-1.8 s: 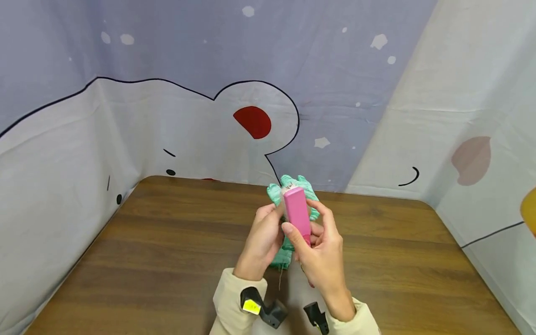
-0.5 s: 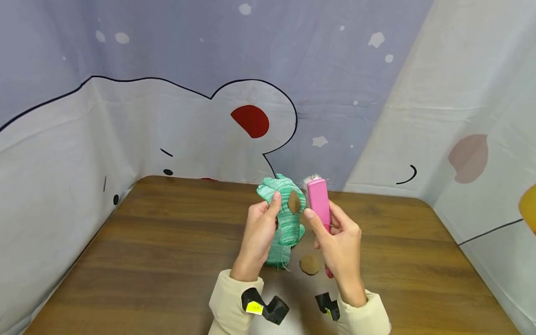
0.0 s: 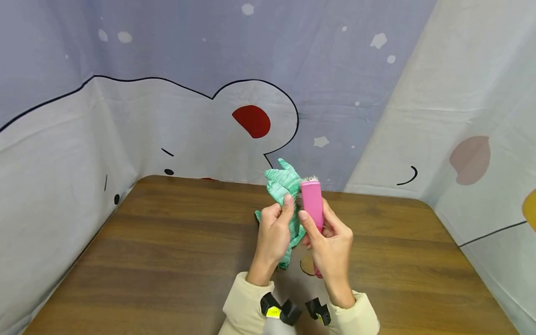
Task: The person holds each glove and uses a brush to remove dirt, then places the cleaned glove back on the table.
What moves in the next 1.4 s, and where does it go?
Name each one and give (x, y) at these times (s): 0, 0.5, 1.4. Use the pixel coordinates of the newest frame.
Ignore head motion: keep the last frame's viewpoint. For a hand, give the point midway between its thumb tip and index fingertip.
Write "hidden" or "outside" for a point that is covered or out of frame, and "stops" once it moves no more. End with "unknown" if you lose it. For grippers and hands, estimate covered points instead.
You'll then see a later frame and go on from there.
pink brush with white bristles: (313, 217) (327, 214) (320, 220)
left hand: (285, 211) (283, 211) (277, 193)
right hand: (309, 205) (321, 204) (315, 206)

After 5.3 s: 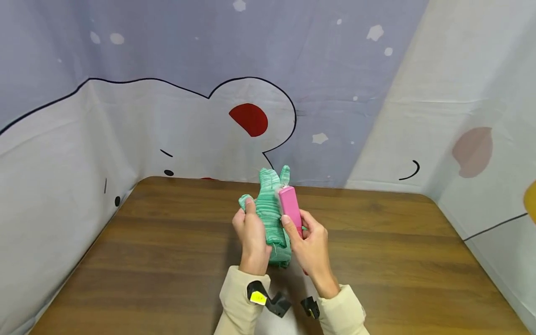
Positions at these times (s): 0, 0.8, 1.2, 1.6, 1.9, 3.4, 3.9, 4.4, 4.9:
pink brush with white bristles: (294, 224) (322, 215) (329, 214) (317, 217) (316, 220) (309, 218) (308, 219) (316, 217) (309, 219)
green knit glove: (270, 208) (289, 216) (292, 213) (295, 202) (290, 211) (286, 208) (283, 213) stops
left hand: (258, 200) (277, 199) (279, 194) (282, 201) (296, 208) (290, 209) (282, 205) (283, 203) (286, 209)
right hand: (290, 217) (314, 209) (321, 208) (313, 207) (313, 212) (300, 212) (301, 211) (307, 209) (302, 210)

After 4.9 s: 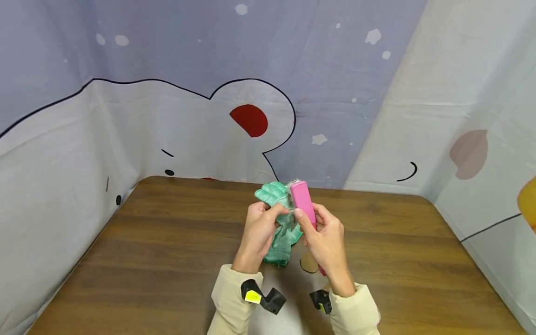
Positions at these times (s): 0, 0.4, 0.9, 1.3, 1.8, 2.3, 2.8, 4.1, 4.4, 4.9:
pink brush with white bristles: (307, 218) (316, 215) (311, 216) (309, 216) (307, 222) (296, 236) (305, 220) (295, 228) (298, 233) (299, 222)
green knit glove: (283, 211) (286, 216) (289, 213) (289, 215) (282, 219) (262, 209) (281, 217) (267, 210) (255, 203) (276, 212)
crumpled brown dirt patch: (294, 206) (296, 210) (295, 216) (294, 221) (293, 228) (267, 203) hidden hidden hidden hidden
left hand: (285, 208) (286, 213) (290, 211) (290, 202) (286, 207) (257, 196) (281, 208) (262, 195) (248, 194) (272, 198)
right hand: (301, 209) (309, 205) (305, 209) (307, 204) (302, 212) (288, 234) (301, 215) (291, 226) (291, 232) (295, 218)

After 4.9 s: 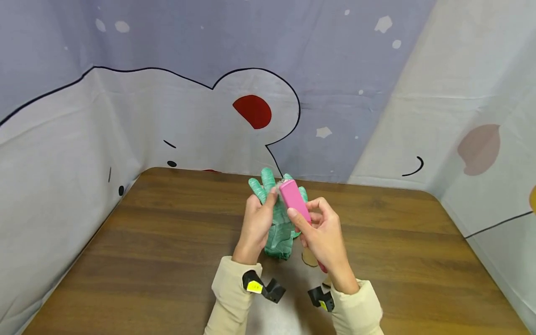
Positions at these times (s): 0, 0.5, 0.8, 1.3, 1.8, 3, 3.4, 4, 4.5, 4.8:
pink brush with white bristles: (301, 217) (302, 225) (310, 218) (304, 226) (318, 217) (306, 218) (323, 214) (373, 231) (373, 238) (368, 236)
green knit glove: (279, 207) (266, 204) (270, 203) (273, 206) (283, 204) (283, 219) (271, 213) (225, 214) (225, 223) (225, 224)
crumpled brown dirt patch: hidden hidden (283, 207) (290, 211) (297, 215) hidden (270, 306) stops
left hand: (275, 192) (251, 186) (260, 187) (259, 187) (274, 189) (274, 192) (261, 189) (228, 201) (221, 203) (220, 204)
right hand: (297, 213) (295, 222) (303, 215) (297, 224) (310, 216) (304, 218) (321, 205) (370, 224) (370, 233) (365, 231)

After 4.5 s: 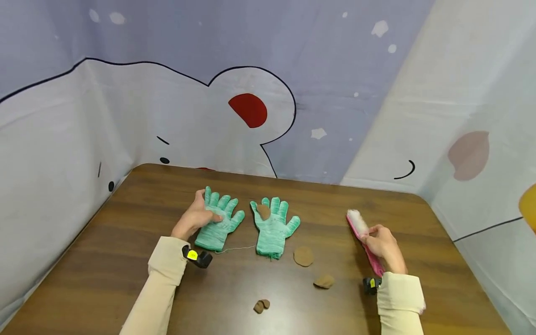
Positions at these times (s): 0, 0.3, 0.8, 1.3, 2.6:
pink brush with white bristles: (364, 239) (359, 237) (356, 236) stops

